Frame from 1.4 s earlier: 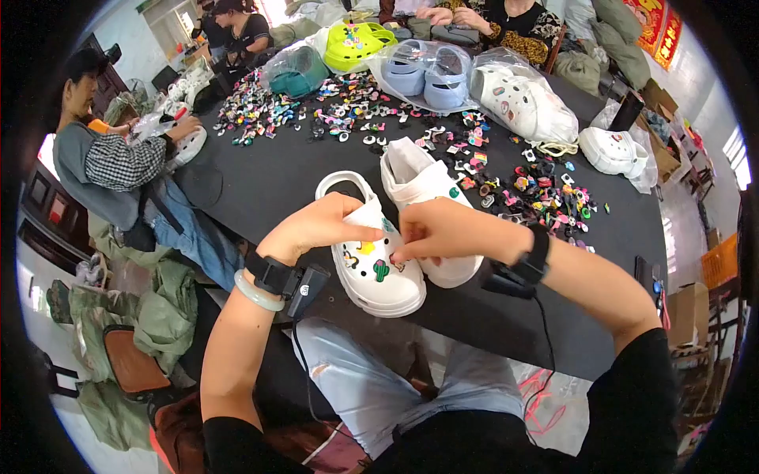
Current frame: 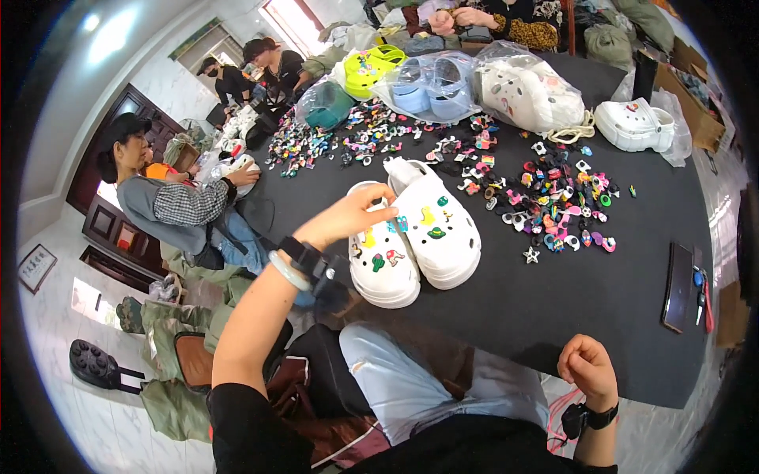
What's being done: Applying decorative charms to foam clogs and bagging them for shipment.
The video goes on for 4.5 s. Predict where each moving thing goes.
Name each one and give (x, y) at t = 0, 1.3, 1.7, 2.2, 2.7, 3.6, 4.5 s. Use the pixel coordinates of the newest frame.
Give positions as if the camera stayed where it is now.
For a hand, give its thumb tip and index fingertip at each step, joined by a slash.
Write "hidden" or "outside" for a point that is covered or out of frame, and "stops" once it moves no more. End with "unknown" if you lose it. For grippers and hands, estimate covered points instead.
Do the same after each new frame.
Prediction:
white clog with colorful charms: (382, 258) (311, 180) (294, 182) (295, 194) (295, 194) (295, 194) hidden
white clog with colorful charms: (435, 225) (335, 200) (316, 190) (321, 196) (321, 196) (321, 196) hidden
left hand: (395, 214)/(392, 209) (277, 170)/(303, 175) (258, 174)/(282, 173) (264, 201)/(275, 198) (345, 401)/(338, 395) (363, 376)/(366, 376) (339, 315)/(342, 323)
right hand: (573, 354)/(567, 359) (575, 345)/(570, 349) (574, 347)/(569, 352) (579, 348)/(573, 353) (578, 345)/(573, 344) (580, 345)/(600, 310) (577, 367)/(601, 325)

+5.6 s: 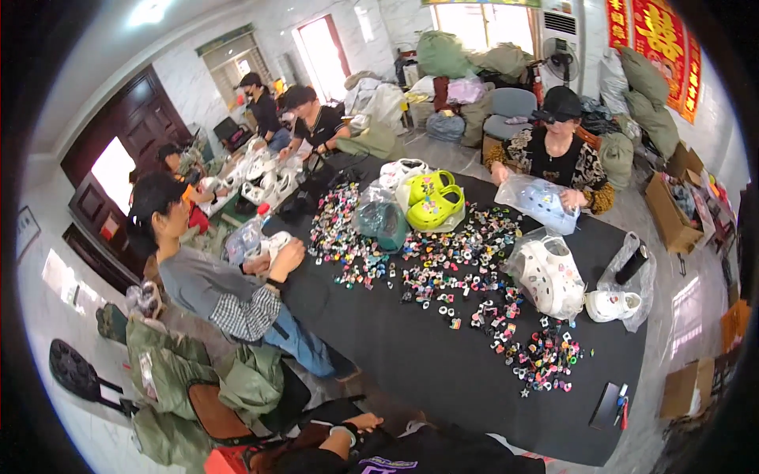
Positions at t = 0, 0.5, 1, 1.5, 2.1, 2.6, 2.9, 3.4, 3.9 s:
left hand: (384, 419)/(376, 429) (385, 426)/(380, 433) (361, 430)/(360, 435) (379, 441)/(376, 446) (392, 422)/(391, 427) (373, 400)/(375, 404) (352, 387)/(352, 388) (339, 395)/(347, 396) (343, 420)/(349, 421)
right hand: (531, 446)/(533, 439) (534, 452)/(535, 446) (507, 439)/(508, 434) outside outside (544, 443)/(542, 441) (590, 335)/(592, 330) (561, 294)/(557, 299) (560, 294)/(553, 291)

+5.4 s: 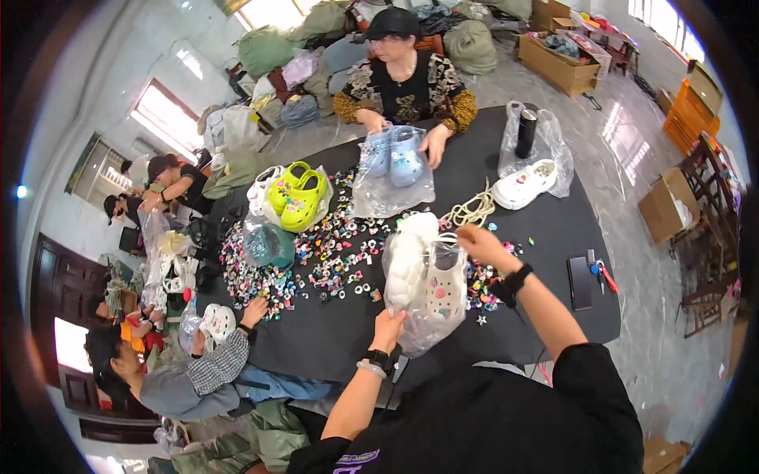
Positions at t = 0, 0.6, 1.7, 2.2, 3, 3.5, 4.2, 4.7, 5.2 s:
chunky-soled white clog: (442, 288) (418, 312) (401, 334) (418, 323) (422, 353) (421, 354) (399, 319) (353, 279) (354, 314)
chunky-soled white clog: (409, 261) (391, 272) (391, 300) stops
clear plastic bag: (423, 296) (407, 318) (385, 376) (390, 375) (396, 350) (399, 348) (389, 371) (347, 401) (365, 432)
left hand: (404, 312)/(405, 307) (388, 335)/(391, 323) (360, 385)/(357, 382) (373, 389)/(366, 388) (392, 355)/(379, 352) (384, 360)/(390, 365) (359, 375)/(366, 369) (328, 423)/(338, 417) (352, 446)/(360, 440)
right hand: (456, 244)/(454, 237) (442, 260)/(444, 248) (430, 296)/(425, 280) (448, 281)/(446, 267) (455, 330)/(454, 309) (431, 328)/(423, 310) (431, 277)/(423, 269) (408, 276)/(395, 263) (410, 321)/(398, 320)

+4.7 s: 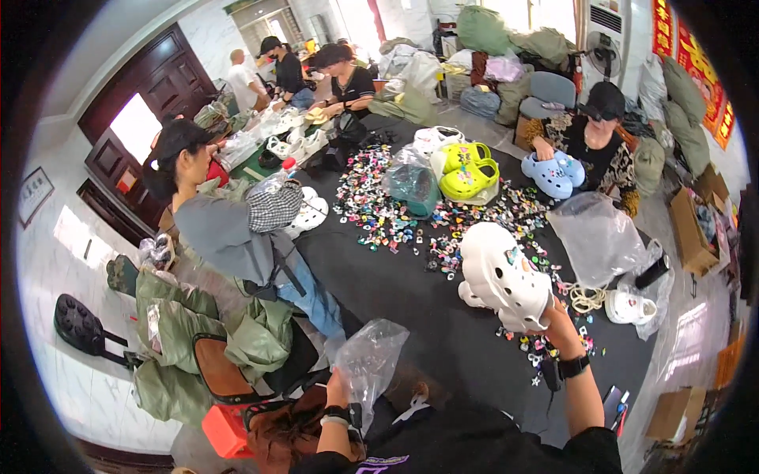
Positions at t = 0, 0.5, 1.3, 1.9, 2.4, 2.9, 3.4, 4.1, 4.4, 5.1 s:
chunky-soled white clog: (506, 276) (491, 304) (548, 342) (523, 331) (527, 346) (528, 359) (531, 351) (545, 337) (545, 344) (564, 345)
clear plastic bag: (369, 361) (354, 397) (349, 395) (347, 395) (345, 396) (359, 383) (360, 387) (352, 390) (358, 383) (362, 370)
left hand: (334, 366)/(347, 367) (330, 399)/(341, 399) (326, 391)/(336, 394) (332, 391)/(334, 394) (326, 393)/(334, 395) (341, 382)/(350, 385) (336, 384)/(351, 389) (337, 387)/(336, 392) (342, 381)/(343, 387) (335, 357)/(335, 359)
right hand: (540, 307)/(534, 290) (516, 341)/(503, 334) (540, 376)/(527, 371) (511, 354)/(498, 356) (516, 368)/(506, 365) (531, 384)/(520, 384) (518, 371)/(521, 371) (544, 364)/(535, 352) (525, 351)/(518, 340) (529, 359)/(527, 349)

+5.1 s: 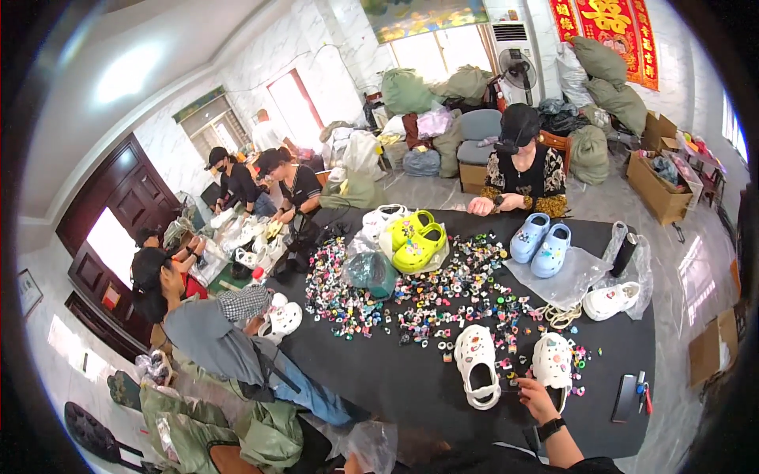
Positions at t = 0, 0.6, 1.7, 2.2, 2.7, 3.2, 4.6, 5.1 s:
chunky-soled white clog: (551, 365) (531, 373) (528, 369) (505, 370) (485, 377) (478, 374) stops
chunky-soled white clog: (477, 365) (480, 367) (481, 367) (475, 347) (450, 388) (436, 387) stops
clear plastic bag: (371, 446) (373, 453) (380, 451) (371, 465) (373, 452) (341, 418) (351, 441) (375, 421)
left hand: (342, 440)/(344, 442) (337, 443)/(347, 444) (377, 465)/(370, 462) (356, 471)/(364, 470) (355, 466)/(367, 465) (324, 420)/(336, 427) (361, 449)/(365, 442) (348, 422)/(356, 415)
right hand: (522, 390)/(517, 382) (505, 392)/(491, 402) (491, 393)/(501, 389) (483, 359)/(498, 358) (459, 419)/(471, 409) (424, 412)/(422, 388) (402, 421)/(400, 415) (423, 404)/(420, 413)

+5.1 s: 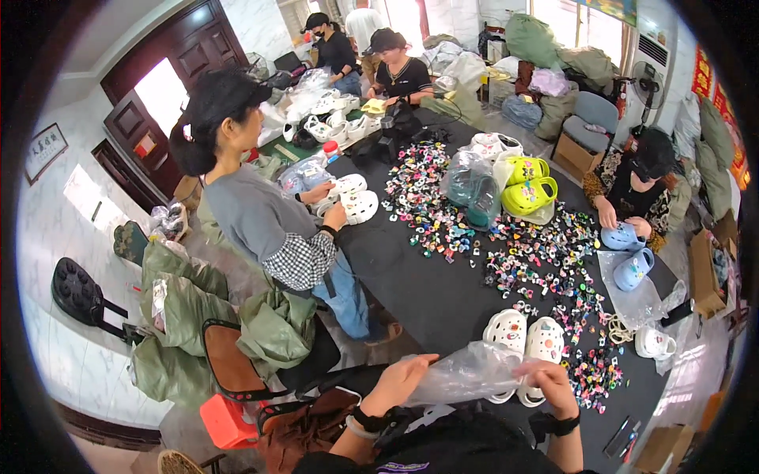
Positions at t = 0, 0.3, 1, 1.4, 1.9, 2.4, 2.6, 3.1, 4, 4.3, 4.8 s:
clear plastic bag: (465, 374) (489, 365) (506, 376) (520, 372) (598, 377) (601, 442) (594, 455) (614, 448) (633, 458) (636, 426) (642, 417)
left hand: (428, 365)/(432, 356) (422, 348)/(408, 331) (468, 353)/(462, 351) (491, 363)/(491, 358) (513, 323)/(510, 309) (568, 318)/(567, 306) (585, 326)/(585, 316) (586, 319)/(585, 318) (615, 408)/(641, 376) (588, 394)/(612, 363) (582, 344)/(585, 343)
right hand: (534, 374)/(523, 382) (582, 399)/(567, 410) (569, 385)/(574, 378) (540, 355)/(536, 348) (623, 409)/(615, 389) outside/(599, 466) outside/(599, 464) (643, 466)/(634, 461) (635, 425)/(640, 413) (660, 437)/(667, 428) (670, 440)/(673, 431)

